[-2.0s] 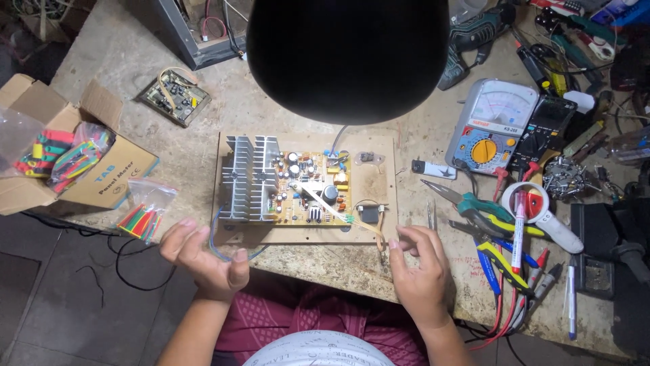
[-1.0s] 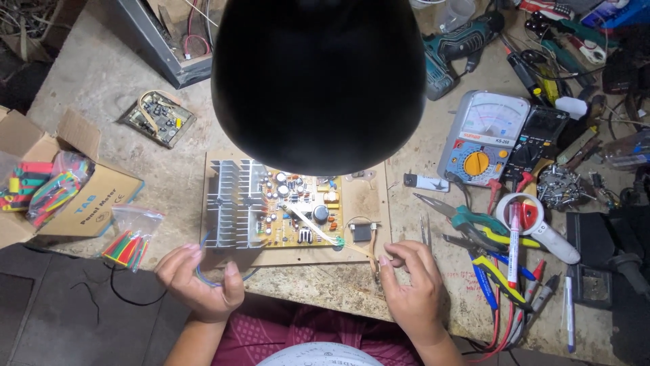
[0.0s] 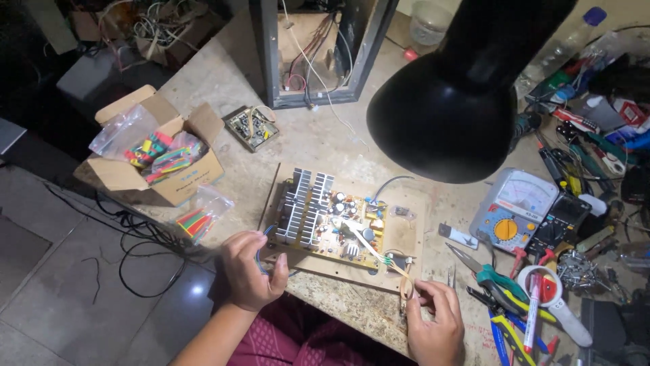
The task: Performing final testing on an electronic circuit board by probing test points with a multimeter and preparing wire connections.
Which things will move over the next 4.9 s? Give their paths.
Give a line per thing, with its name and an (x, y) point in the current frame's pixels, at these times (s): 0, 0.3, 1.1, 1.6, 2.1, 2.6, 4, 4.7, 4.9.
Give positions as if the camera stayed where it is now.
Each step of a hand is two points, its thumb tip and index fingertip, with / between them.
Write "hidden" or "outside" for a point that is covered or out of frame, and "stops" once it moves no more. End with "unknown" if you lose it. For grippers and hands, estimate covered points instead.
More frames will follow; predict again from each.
amplifier panel with circuit board: (343, 228) (343, 228) (343, 228) (343, 228) (341, 228) (341, 228) (344, 230) (341, 241) (339, 240)
left hand: (280, 257)/(264, 239) (278, 257)/(263, 239) (277, 256)/(260, 240) (248, 238)/(245, 211) (257, 202)/(263, 191) (232, 230)/(236, 201) (233, 227)/(243, 194) (213, 248)/(231, 209) (212, 251)/(230, 213)
right hand: (418, 299)/(417, 282) (410, 300)/(413, 286) (404, 304)/(411, 287) (420, 293)/(425, 271) (434, 257)/(430, 237) (443, 285)/(441, 258) (451, 296)/(445, 271) (445, 301)/(447, 280) (436, 290)/(448, 274)

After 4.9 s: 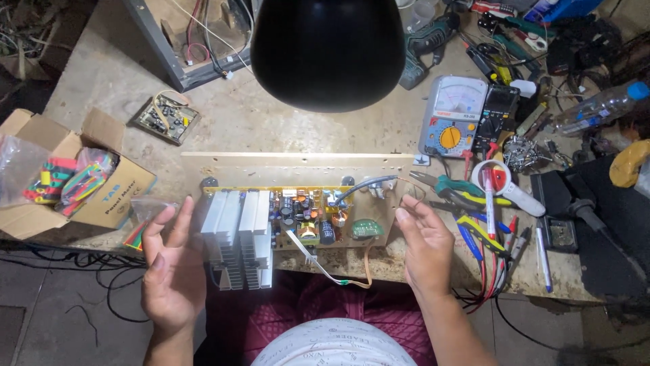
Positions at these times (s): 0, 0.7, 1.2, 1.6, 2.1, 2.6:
left hand: (163, 258)/(171, 214) (188, 212)/(195, 179) (205, 199)/(202, 178) (209, 207)/(201, 182) (195, 249)/(185, 226) (199, 245)/(188, 225)
right hand: (399, 215)/(407, 197) (389, 203)/(392, 187) (387, 208)/(386, 193) (388, 218)/(391, 194) (395, 264)/(410, 261) (392, 262)/(402, 255)

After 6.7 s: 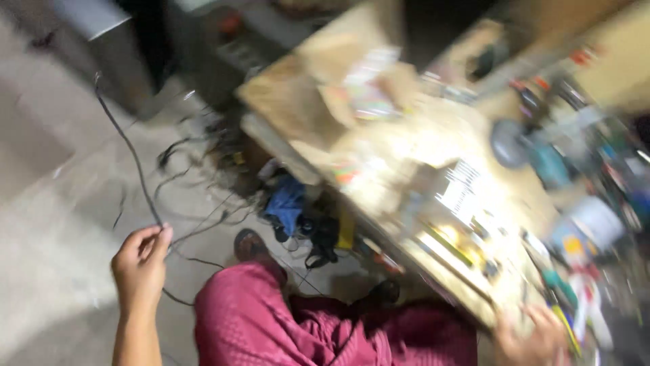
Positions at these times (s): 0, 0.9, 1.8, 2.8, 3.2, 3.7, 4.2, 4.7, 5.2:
black cable: (152, 208) (481, 334) (553, 339) (494, 352) (478, 349) (437, 335) (419, 327) outside (546, 364)
yellow-handled wire stripper: (562, 320) (562, 320) (566, 329) outside outside (446, 358) outside (570, 345) (578, 340)
left hand: (169, 231)/(164, 232) (439, 361)/(450, 336) (553, 344)/(555, 336) (492, 356)/(496, 348) (473, 356)/(482, 348) (430, 339)/(438, 331) (416, 333)/(422, 327) outside outside
right hand: (507, 314)/(523, 315) (476, 344)/(467, 331) (573, 337)/(579, 345) outside outside outside outside (556, 365)/(574, 363) outside/(524, 359)

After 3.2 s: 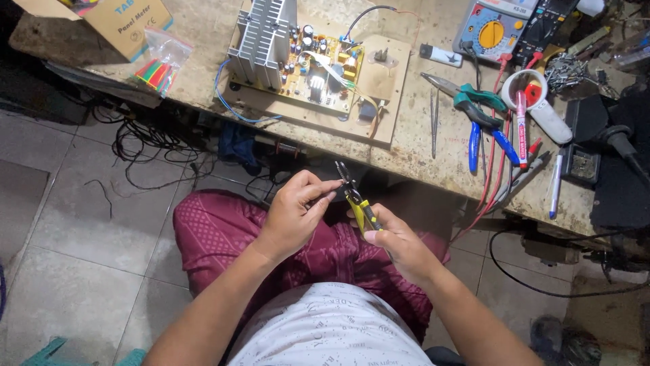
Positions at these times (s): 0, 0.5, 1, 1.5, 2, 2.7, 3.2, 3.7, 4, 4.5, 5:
amplifier panel with circuit board: (317, 76) (317, 76) (317, 76) (317, 76) (317, 76) (317, 76) (317, 79) (310, 67) outside outside outside
black cable: (336, 185) (320, 189) (307, 189) (369, 192) (395, 170) (414, 139) (408, 142) (434, 112) (444, 70) (401, 143) (397, 142)
yellow-handled wire stripper: (357, 203) (340, 207) (341, 216) (482, 144) (487, 138) stops
left hand: (332, 193)/(341, 182) (312, 195)/(320, 186) (304, 196)/(312, 188) (361, 200)/(384, 191) (400, 180)/(417, 162) (346, 134)/(343, 117) (259, 113)/(210, 80) (269, 55)/(212, 20) outside outside outside
right hand: (366, 236)/(366, 233) (344, 230)/(342, 230) (344, 242)/(352, 237) (467, 171)/(490, 161) (392, 190)/(384, 175) (414, 139)/(405, 140) (409, 141)/(402, 145) (465, 89)/(458, 89) (465, 40)/(461, 40) (397, 66)/(388, 82) (394, 62)/(398, 90)

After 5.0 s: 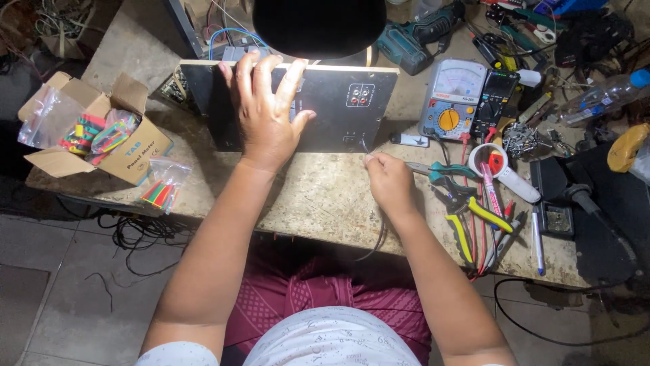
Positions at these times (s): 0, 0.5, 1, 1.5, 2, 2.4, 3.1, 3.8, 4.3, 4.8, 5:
black cable: (383, 226) (376, 230) (372, 226) (368, 226) (367, 223) (367, 219) (364, 219) (366, 220) (363, 217) (361, 213) (358, 205)
right hand: (368, 157)/(376, 180) (368, 159)/(371, 178) (367, 152)/(367, 171) (362, 149)/(363, 164) (362, 145)/(362, 160) (363, 148)/(364, 162) (360, 147)/(362, 163) (363, 147)/(364, 161) (362, 143)/(364, 158) (361, 144)/(362, 159) (360, 138)/(360, 154)

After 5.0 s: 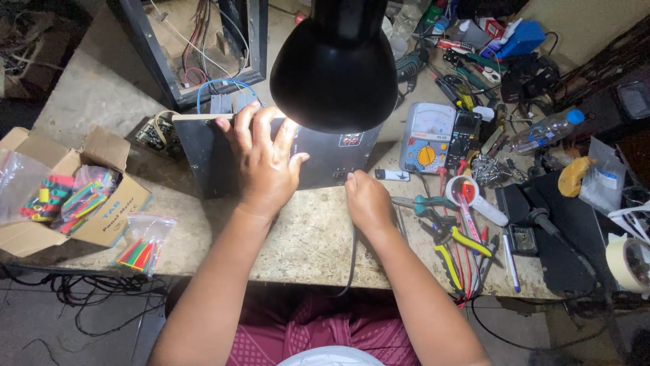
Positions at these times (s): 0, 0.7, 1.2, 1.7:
right hand: (352, 178)/(352, 192) (355, 180)/(360, 201) (364, 181)/(365, 196) (357, 177)/(362, 191)

